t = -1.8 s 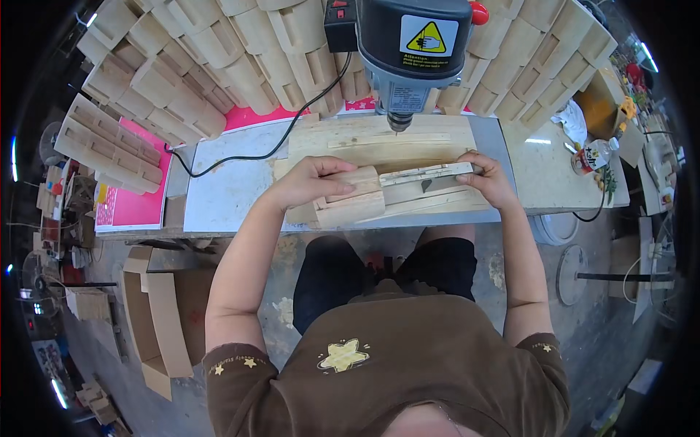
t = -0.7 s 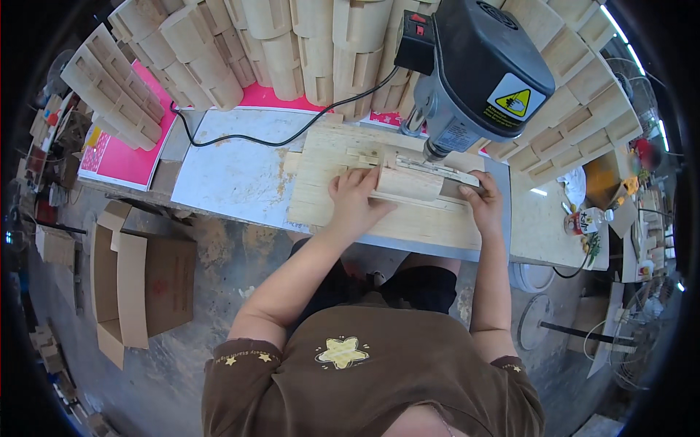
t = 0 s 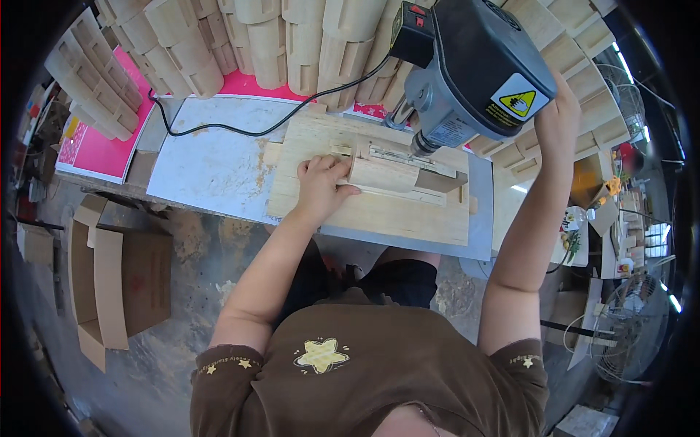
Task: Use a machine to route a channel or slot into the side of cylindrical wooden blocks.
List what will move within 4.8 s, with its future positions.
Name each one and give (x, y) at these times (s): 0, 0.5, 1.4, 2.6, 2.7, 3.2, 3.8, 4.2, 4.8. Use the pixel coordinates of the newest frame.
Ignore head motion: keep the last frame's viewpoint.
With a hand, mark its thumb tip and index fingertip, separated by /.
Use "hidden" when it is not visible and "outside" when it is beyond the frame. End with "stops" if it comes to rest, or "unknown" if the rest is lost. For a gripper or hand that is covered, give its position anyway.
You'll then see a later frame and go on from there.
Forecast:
slotted cylindrical wooden block: (385, 169) (388, 169) (405, 172) (397, 171) (399, 172) (313, 170) (350, 201) (361, 191) (389, 181)
wooden jig with guide arm: (429, 180) (433, 181) (445, 185) (440, 182) (442, 183) (407, 194) (405, 214) (414, 207) (427, 194)
drill press feed lever with red knob: (550, 93) (488, 176) (537, 136) (543, 83) stops
left hand: (356, 193)/(351, 164) (359, 191)/(356, 160) (375, 195)/(372, 166) (377, 188)/(375, 169) (377, 187)/(375, 169) (300, 183)/(292, 174) (334, 188)/(326, 194) (354, 212)/(340, 189) (360, 217)/(353, 179)
right hand: (539, 69)/(533, 68) (477, 183)/(472, 170) (537, 117)/(531, 129) (502, 99)/(508, 83) (492, 126)/(501, 102) (447, 202)/(453, 189) (433, 216)/(439, 199) (435, 210)/(441, 192) (434, 198)/(443, 177)

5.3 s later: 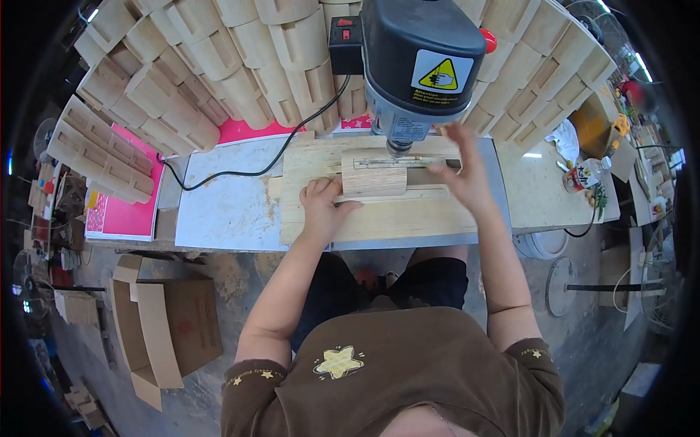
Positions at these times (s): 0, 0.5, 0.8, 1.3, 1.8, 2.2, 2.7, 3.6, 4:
slotted cylindrical wooden block: (374, 175) (375, 175) (374, 176) (374, 176) (397, 175) (398, 174) (396, 175) (356, 203) (321, 229)
wooden jig with guide arm: (418, 177) (420, 177) (419, 177) (419, 177) (440, 176) (440, 176) (440, 176) (415, 205) (395, 226)
drill press feed lever with red knob: (488, 43) (498, 92) (471, 148) (476, 150) (496, 67) (466, 151) (485, 136) (488, 41) (488, 41)
left hand: (356, 205)/(346, 180) (357, 206)/(348, 179) (355, 206)/(347, 180) (357, 207)/(347, 181) (376, 202)/(368, 179) (376, 202)/(368, 179) (375, 202)/(367, 184) (336, 226)/(328, 208) (300, 226)/(299, 235)
right hand: (439, 156)/(456, 119) (491, 73)/(497, 86) (467, 162)/(465, 154) (472, 151)/(470, 151) (486, 46)/(486, 57) (462, 166)/(458, 157) (479, 129)/(479, 127) (447, 198)/(446, 183) (436, 219)/(435, 203)

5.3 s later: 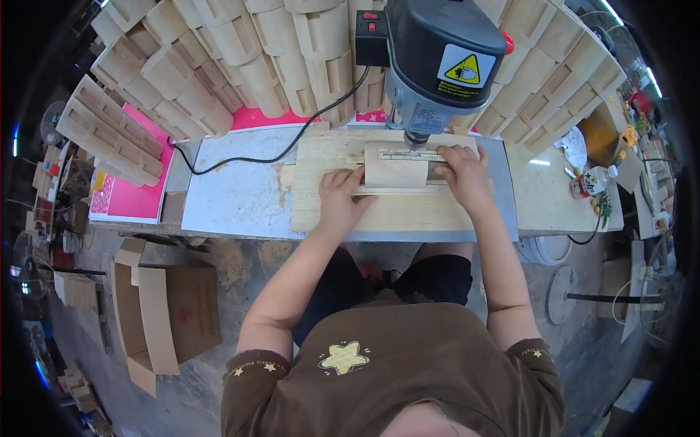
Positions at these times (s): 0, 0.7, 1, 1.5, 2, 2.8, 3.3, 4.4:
slotted cylindrical wooden block: (396, 166) (389, 168) (386, 169) (387, 169) (412, 169) (413, 170) (411, 169) (220, 201)
wooden jig with guide arm: (434, 173) (433, 172) (430, 172) (431, 173) (453, 172) (449, 172) (453, 173) (410, 246)
drill press feed lever with red knob: (507, 44) (505, 42) (501, 121) (472, 145) (503, 41) (473, 149) (509, 43) hidden
left hand: (371, 201)/(364, 170) (363, 198)/(360, 172) (363, 198)/(359, 173) (363, 198)/(358, 175) (386, 194)/(379, 171) (388, 195)/(381, 172) (388, 197)/(380, 173) (224, 213)/(208, 191)
right hand: (439, 170)/(440, 153) (499, 26)/(496, 25) (498, 108)/(506, 120) (458, 161)/(459, 143) (489, 24)/(494, 37) (464, 166)/(460, 152) (490, 34)/(490, 35) (436, 226)/(433, 231)

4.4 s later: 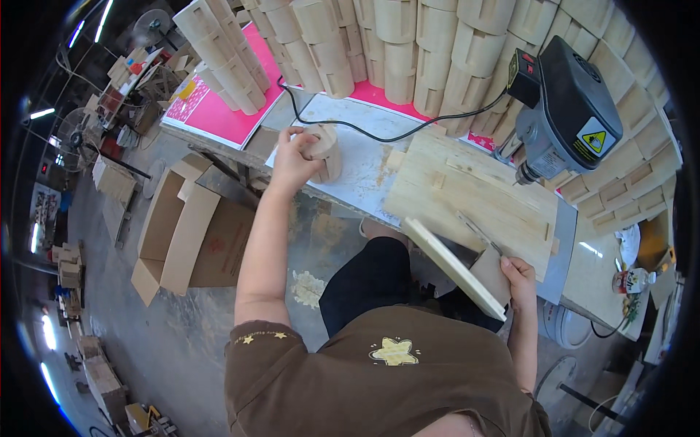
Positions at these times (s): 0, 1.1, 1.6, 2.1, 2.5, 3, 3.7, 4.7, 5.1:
slotted cylindrical wooden block: (322, 153) (170, 83) (188, 56) hidden hidden hidden hidden hidden hidden
slotted cylindrical wooden block: hidden hidden hidden outside outside outside outside (351, 40) (409, 189)
wooden jig with guide arm: (472, 268) (401, 232) (387, 223) (390, 225) (414, 245) (444, 252) (460, 254) (490, 226) (493, 225)
left hand: (321, 165)/(313, 139) (186, 87)/(164, 96) (199, 62)/(183, 64) (189, 70)/(188, 67) outside unknown
right hand: (502, 259)/(497, 263) (453, 228)/(453, 221) (430, 224)/(434, 214) (433, 234)/(436, 220) (461, 256)/(464, 240) (481, 276)/(486, 261) (491, 281)/(496, 266) (520, 250)/(528, 235) (524, 232)/(527, 218)

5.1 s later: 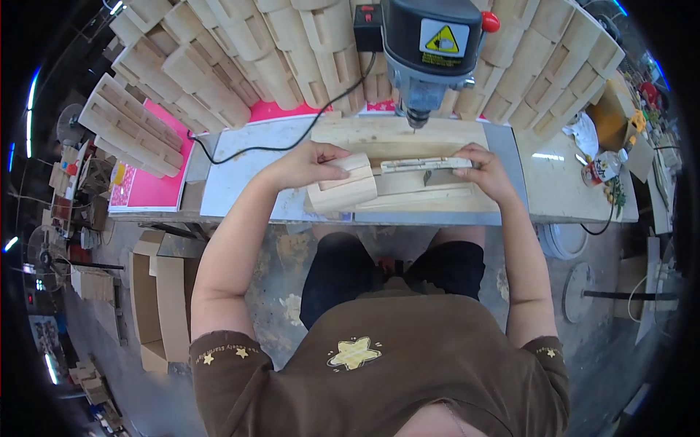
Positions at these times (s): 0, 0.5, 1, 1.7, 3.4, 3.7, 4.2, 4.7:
slotted cylindrical wooden block: (342, 182) (352, 182) (399, 178) (401, 159) (404, 153) (406, 156) (405, 159) (398, 155)
wooden jig with guide arm: (421, 182) (421, 183) (443, 179) (440, 156) (455, 155) stops
drill press feed lever with red knob: (489, 23) (489, 23) (489, 23) (489, 23) (489, 27) (494, 37) (481, 128) (501, 96)
left hand: (345, 174)/(349, 158) (360, 167)/(365, 157) (354, 152)/(358, 147) (381, 182)/(371, 158) (392, 177)/(384, 161) stops
right hand: (456, 175)/(454, 160) (454, 176)/(449, 159) (451, 182)/(453, 164) (447, 153)/(452, 130) (472, 17)/(478, 33) (480, 22)/(482, 34) (470, 140)/(470, 136) (479, 86)/(481, 90)

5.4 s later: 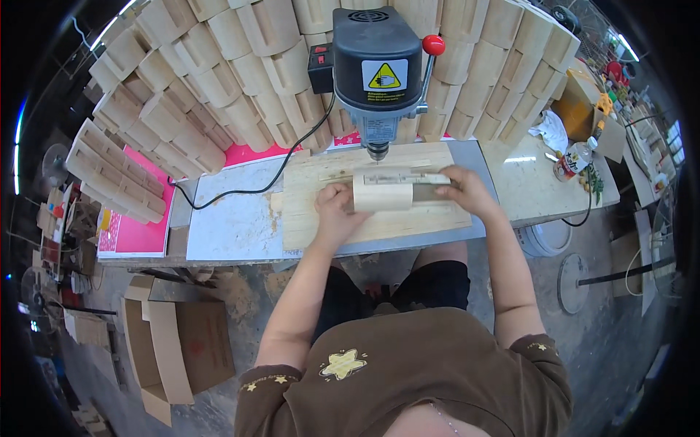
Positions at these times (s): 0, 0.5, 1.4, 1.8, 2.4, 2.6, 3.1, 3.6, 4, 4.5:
slotted cylindrical wooden block: (383, 192) (320, 234) (381, 191) (367, 182) (364, 184) (363, 184) (364, 182) (379, 181) (386, 180) (386, 180)
wooden jig with guide arm: (423, 191) (401, 228) (422, 192) (408, 180) (407, 180) (406, 181) (406, 181) (421, 177) (427, 177) (421, 179)
drill press feed lever with red knob: (433, 47) (433, 47) (433, 47) (433, 47) (440, 52) (443, 116) (432, 145) (437, 55) (450, 84) (434, 150)
left hand: (367, 212)/(357, 194) (302, 224)/(300, 239) (372, 228)/(350, 191) (355, 213)/(342, 186) (353, 212)/(343, 192) (352, 213)/(343, 192) (351, 212)/(343, 193) (366, 210)/(356, 190) (372, 209)/(362, 188) (371, 209)/(362, 187)
right hand: (439, 191)/(440, 174) (444, 218)/(443, 207) (435, 192)/(438, 174) (419, 178)/(423, 156) (431, 44)/(436, 47) (445, 111)/(445, 104) (425, 164)/(423, 150) (433, 40)/(440, 48) (443, 69)/(446, 76) (426, 166)/(425, 158)

